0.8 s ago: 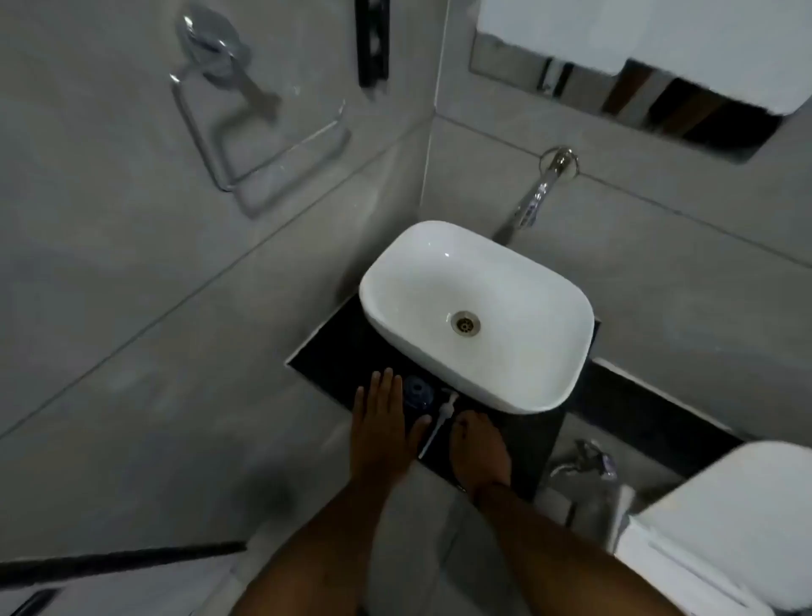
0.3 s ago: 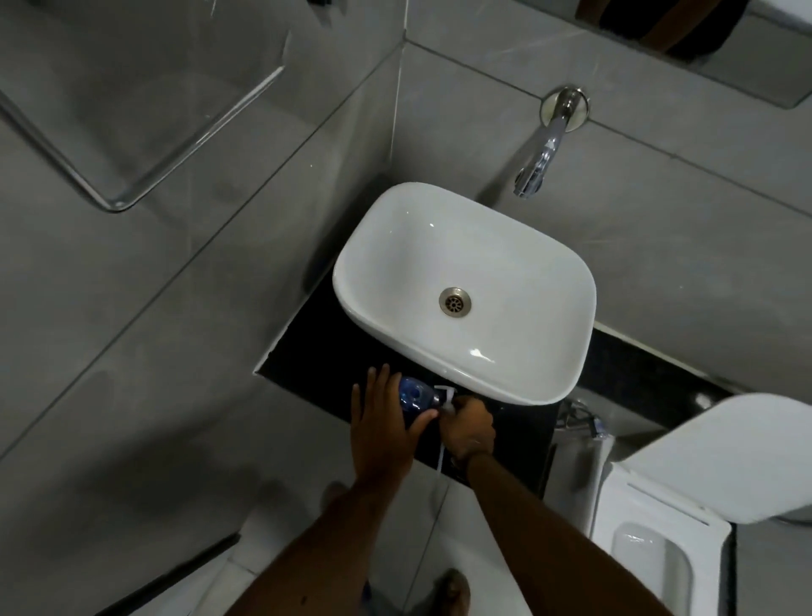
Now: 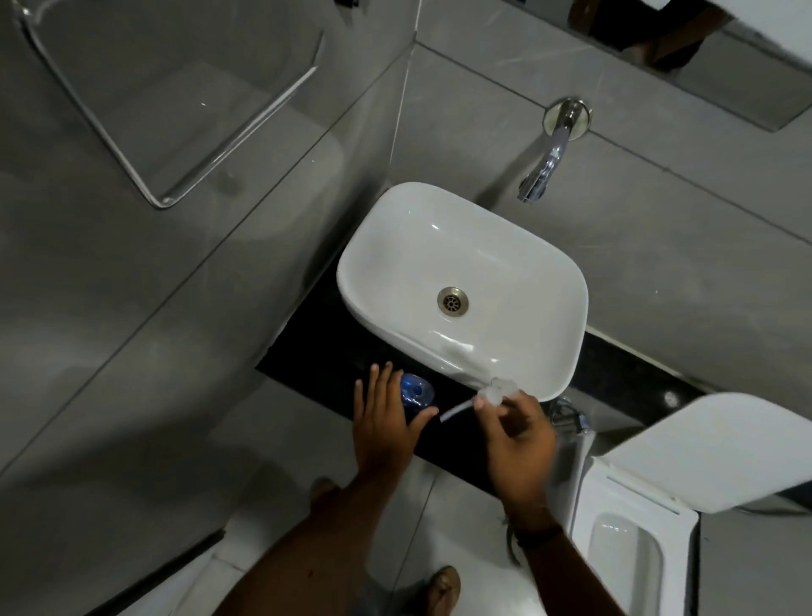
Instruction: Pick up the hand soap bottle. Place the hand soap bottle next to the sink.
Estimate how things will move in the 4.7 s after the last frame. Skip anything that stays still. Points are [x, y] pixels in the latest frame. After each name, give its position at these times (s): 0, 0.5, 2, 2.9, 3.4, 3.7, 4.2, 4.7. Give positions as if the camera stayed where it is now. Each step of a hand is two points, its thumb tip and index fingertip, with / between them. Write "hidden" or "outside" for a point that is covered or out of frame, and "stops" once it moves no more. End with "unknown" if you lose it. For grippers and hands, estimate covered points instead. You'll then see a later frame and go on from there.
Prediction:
white soap pump with tube: [495, 392] [443, 377] [424, 388] [423, 388] [419, 389] [418, 390] [421, 389] [413, 381]
left hand: [434, 405]/[395, 375] [429, 401]/[396, 375] [410, 413]/[396, 376] [408, 405]/[396, 376] [419, 406]/[395, 376] [411, 404]/[396, 376] [432, 415]/[396, 378] [421, 404]/[387, 368]
right hand: [478, 403]/[487, 391] [430, 387]/[434, 368] [408, 408]/[420, 368] [401, 397]/[417, 382] [419, 410]/[425, 387] [413, 413]/[424, 397] [440, 397]/[435, 387] [426, 392]/[419, 384]

